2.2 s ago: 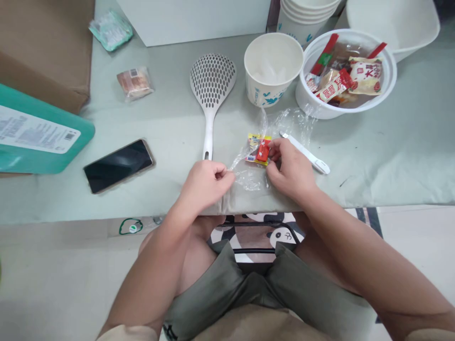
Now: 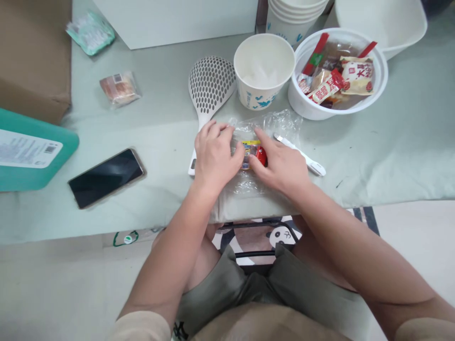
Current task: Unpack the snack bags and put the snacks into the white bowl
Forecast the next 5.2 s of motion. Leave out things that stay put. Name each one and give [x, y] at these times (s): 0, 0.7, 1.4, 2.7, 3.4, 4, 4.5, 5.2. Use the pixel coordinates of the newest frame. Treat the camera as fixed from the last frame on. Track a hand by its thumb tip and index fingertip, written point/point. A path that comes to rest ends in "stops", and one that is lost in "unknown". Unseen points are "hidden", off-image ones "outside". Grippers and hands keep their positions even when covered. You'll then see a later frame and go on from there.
yellow-pink and red snack packets: [253, 154] [254, 155] [254, 154] [255, 156] [274, 153] [298, 147] [308, 61] [383, 37]
clear plastic wrap: [258, 152] [256, 153] [257, 153] [255, 152] [256, 156] [256, 157] [259, 161] [262, 160]
left hand: [236, 142]/[238, 131] [238, 134]/[237, 123] [233, 131]/[240, 123] [237, 158]/[247, 132] [241, 159]/[251, 142] [243, 160]/[253, 145] [243, 156]/[252, 144] [244, 153]/[251, 143]
right hand: [249, 157]/[255, 131] [251, 156]/[256, 136] [251, 156]/[256, 138] [247, 167]/[254, 141] [261, 168]/[268, 137] [310, 140]/[268, 137] [283, 82]/[300, 58] [351, 76]/[371, 26]

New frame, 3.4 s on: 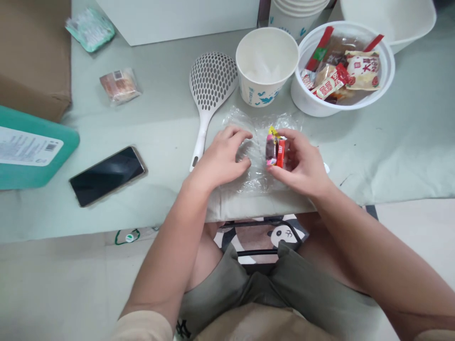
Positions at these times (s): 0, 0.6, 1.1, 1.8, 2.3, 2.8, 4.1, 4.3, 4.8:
yellow-pink and red snack packets: [277, 150] [302, 143] [313, 52] [390, 28] [370, 54] stops
clear plastic wrap: [257, 153] [257, 154] [261, 158] [264, 157] [257, 155] [254, 146] [264, 141] [269, 156] [277, 138]
left hand: [242, 156]/[253, 139] [244, 158]/[254, 142] [245, 153]/[254, 141] [245, 150]/[252, 140] [231, 130]/[238, 121] [230, 121]/[232, 108] [205, 130]/[224, 137] [228, 123]/[272, 148] [210, 114]/[256, 125]
right hand: [263, 165]/[270, 134] [314, 135]/[270, 133] [286, 76]/[304, 50] [356, 70]/[378, 17] [280, 159]/[273, 153] [278, 158]/[272, 155] [345, 118]/[320, 126] [364, 117]/[332, 132] [303, 134]/[303, 133]

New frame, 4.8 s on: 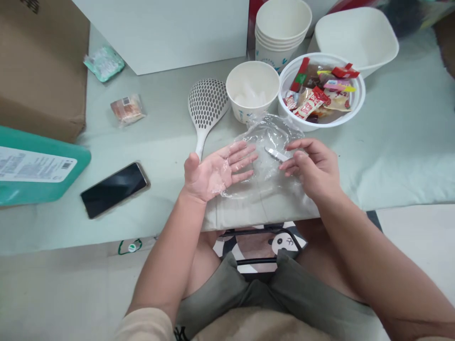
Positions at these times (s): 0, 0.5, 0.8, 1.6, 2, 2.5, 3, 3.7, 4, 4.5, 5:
clear plastic wrap: [263, 156] [252, 160] [249, 154] [235, 164] [235, 158] [237, 164] [239, 172] [232, 170] [239, 189] [237, 200] [228, 177]
left hand: [201, 145]/[245, 145] [216, 141]/[223, 146] [215, 139]/[221, 140] [208, 139]/[215, 135] [205, 135]/[211, 133] [200, 132]/[205, 131] [214, 141]/[220, 139] [214, 144]/[220, 148] [217, 159]/[226, 164] [220, 150]/[225, 151] [204, 153]/[210, 153]
right hand: [287, 151]/[288, 150] [287, 154]/[291, 155] [287, 149]/[299, 138] [266, 167]/[258, 173] [271, 161]/[263, 164] [286, 151]/[270, 162] [268, 173]/[265, 166] [268, 160]/[264, 151] [257, 175]/[252, 160] [265, 202]/[249, 177] [278, 177]/[259, 164]

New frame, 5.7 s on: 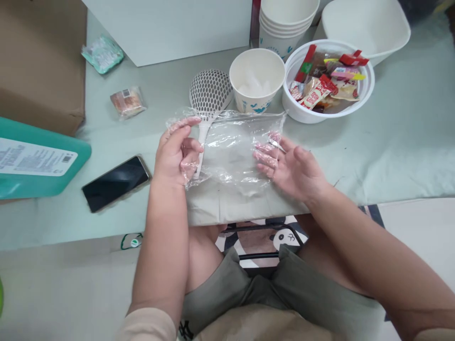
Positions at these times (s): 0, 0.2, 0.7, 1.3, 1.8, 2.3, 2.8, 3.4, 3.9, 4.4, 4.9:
clear plastic wrap: [231, 150] [229, 153] [247, 140] [248, 138] [252, 140] [252, 154] [248, 152] [255, 149] [254, 153] [253, 145] [256, 144]
left hand: [198, 125]/[200, 122] [199, 123]/[200, 120] [208, 126]/[204, 132] [212, 137]/[206, 128] [214, 141]/[211, 140] [216, 128]/[209, 130] [222, 143]/[207, 121] [222, 145]/[222, 142] [215, 129]/[209, 140] [221, 137]/[211, 132] [212, 122]/[213, 137]
right hand: [289, 143]/[272, 136] [258, 167]/[254, 162] [285, 142]/[295, 122] [278, 160]/[280, 144] [288, 149]/[289, 146] [297, 136]/[293, 143] [273, 155]/[278, 153] [285, 144]/[284, 136] [321, 127]/[292, 157] [283, 148]/[294, 148] [309, 136]/[298, 155]

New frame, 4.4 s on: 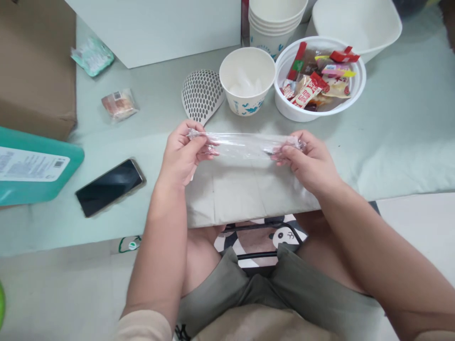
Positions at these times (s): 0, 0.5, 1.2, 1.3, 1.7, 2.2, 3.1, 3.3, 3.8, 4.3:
clear plastic wrap: [245, 146] [246, 145] [243, 182] [247, 185] [235, 164] [231, 148] [297, 156] [292, 140] [255, 164] [252, 162]
left hand: [212, 138]/[202, 134] [201, 124]/[204, 139] [238, 156]/[237, 140] [243, 157]/[243, 142] [224, 132]/[215, 122] [201, 125]/[191, 105] [260, 156]/[251, 166] [265, 166]/[251, 181] [265, 185]/[256, 194] [253, 143]/[267, 160]
right hand: [275, 148]/[287, 148] [298, 135]/[289, 155] [243, 176]/[237, 170] [237, 182]/[233, 178] [235, 200]/[232, 187] [246, 197]/[240, 207] [298, 146]/[268, 147] [284, 141]/[270, 126] [267, 157]/[253, 140] [255, 182]/[258, 190]

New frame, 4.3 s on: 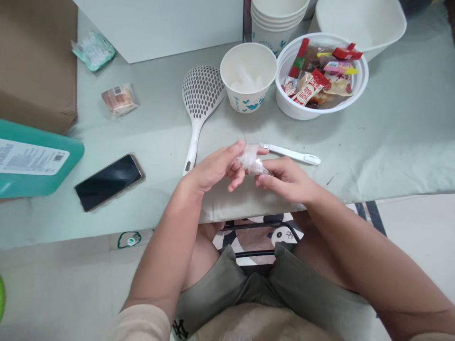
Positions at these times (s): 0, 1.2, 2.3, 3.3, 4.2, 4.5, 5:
clear plastic wrap: [251, 159] [263, 147] [255, 153] [262, 149] [236, 80] [240, 78] hidden
left hand: [252, 139]/[267, 157] [265, 170]/[272, 144] [270, 161]/[257, 167] [276, 155]/[269, 151] [249, 84]/[235, 77] [210, 94]/[201, 103] [103, 130]/[141, 121]
right hand: [253, 179]/[256, 188] [262, 171]/[257, 165] [256, 160]/[255, 149] [260, 157]/[264, 154] [265, 169]/[261, 165] [256, 177]/[251, 173] [162, 151]/[171, 165]

